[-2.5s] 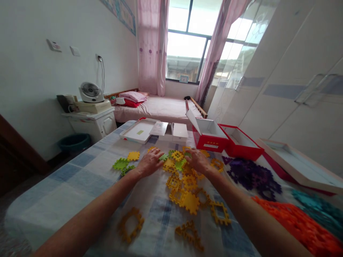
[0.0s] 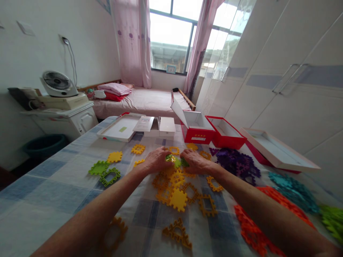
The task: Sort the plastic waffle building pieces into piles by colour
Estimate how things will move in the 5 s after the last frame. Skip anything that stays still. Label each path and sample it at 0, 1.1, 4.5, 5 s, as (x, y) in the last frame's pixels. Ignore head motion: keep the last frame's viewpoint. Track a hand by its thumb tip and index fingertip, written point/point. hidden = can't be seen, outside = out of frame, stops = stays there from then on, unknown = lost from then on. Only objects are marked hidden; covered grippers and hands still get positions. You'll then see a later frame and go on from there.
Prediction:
bunch of green waffle pieces: (177, 161) (163, 162) hidden hidden
left hand: (171, 162)/(171, 156) (159, 167)/(161, 166) unknown
right hand: (187, 169)/(182, 160) (168, 162)/(170, 153) unknown

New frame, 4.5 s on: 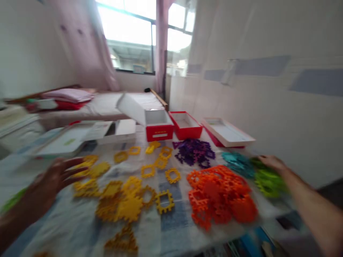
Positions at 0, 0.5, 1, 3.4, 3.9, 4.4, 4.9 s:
green waffle frame: (37, 206) (37, 206) (51, 201) (261, 156) (265, 165) hidden hidden
yellow triangular waffle piece: (123, 241) (123, 241) hidden hidden hidden (118, 219) (118, 219)

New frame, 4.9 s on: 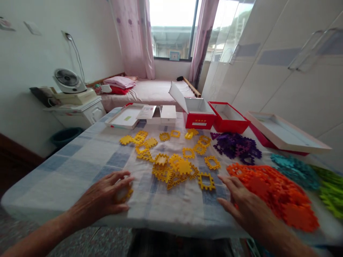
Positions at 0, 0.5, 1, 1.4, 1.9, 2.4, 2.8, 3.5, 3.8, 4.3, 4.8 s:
yellow waffle frame with arched hole: (123, 193) (145, 177) (152, 167) (152, 167) (152, 167) (152, 167) (152, 167) (152, 167) (152, 167) (149, 185) hidden
yellow triangular waffle piece: (174, 180) (174, 180) (174, 180) (174, 180) (174, 180) (174, 180) (174, 180) (174, 180) (174, 180) (182, 187) (184, 190)
yellow square waffle frame: (206, 181) (192, 174) (185, 167) (185, 167) (185, 167) (185, 167) (185, 167) (185, 167) (185, 167) (192, 180) hidden
yellow waffle frame with round hole: (212, 163) (212, 163) (209, 162) (199, 163) stops
solid yellow square waffle piece: (126, 140) (126, 140) (125, 139) (139, 144) (147, 143) (143, 142) (143, 142) (143, 142) (149, 144) (154, 144) (154, 144)
left hand: (127, 201)/(133, 179) (153, 184)/(155, 173) (129, 141)/(128, 138) (139, 136)/(141, 135) (152, 133)/(155, 134) (169, 130)/(171, 133) (140, 180)/(149, 150) (146, 149)/(140, 141) (155, 144)/(152, 138) (142, 210)/(160, 169) (165, 206)/(179, 170)
right hand: (222, 195)/(218, 177) (194, 181)/(191, 166) (205, 168)/(204, 155) (198, 147)/(200, 138) (191, 139)/(192, 136) (179, 136)/(176, 133) (200, 173)/(195, 148) (202, 152)/(206, 139) (194, 151)/(193, 139) (195, 199)/(186, 170) (188, 203)/(183, 172)

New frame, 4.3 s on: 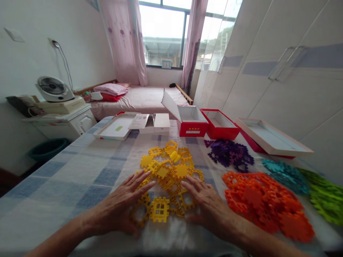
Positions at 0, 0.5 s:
left hand: (133, 236)/(153, 185) (160, 229)/(173, 186)
right hand: (192, 216)/(181, 184) (185, 222)/(179, 187)

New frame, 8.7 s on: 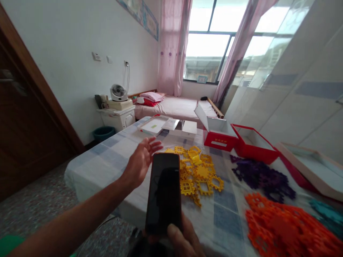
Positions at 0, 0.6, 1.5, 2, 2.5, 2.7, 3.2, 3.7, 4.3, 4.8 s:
black smartphone: (164, 194) (176, 179) (170, 180) stops
left hand: (147, 138)/(157, 138) (167, 160)/(189, 172) (165, 162)/(183, 172) (164, 162)/(184, 170) stops
right hand: (173, 225)/(160, 207) (179, 199)/(172, 187) (193, 198)/(190, 191) (192, 195)/(191, 183) (179, 198)/(172, 190) (175, 201)/(169, 193) (188, 182)/(187, 169) (176, 200)/(172, 186) (179, 199)/(176, 187) (176, 205)/(172, 194)

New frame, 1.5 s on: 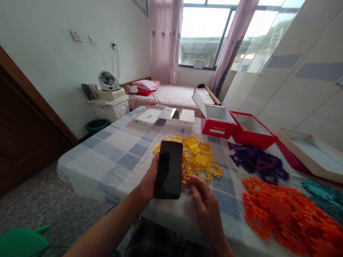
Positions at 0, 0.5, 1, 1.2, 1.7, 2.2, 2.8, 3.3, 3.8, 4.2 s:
right hand: (193, 186)/(189, 179) (191, 183)/(190, 171) (178, 187)/(171, 180) (175, 190)/(168, 183) (188, 171)/(186, 158) (176, 189)/(171, 176) (179, 188)/(175, 176) (176, 194)/(171, 184) (175, 199)/(169, 192) (166, 198)/(163, 185)

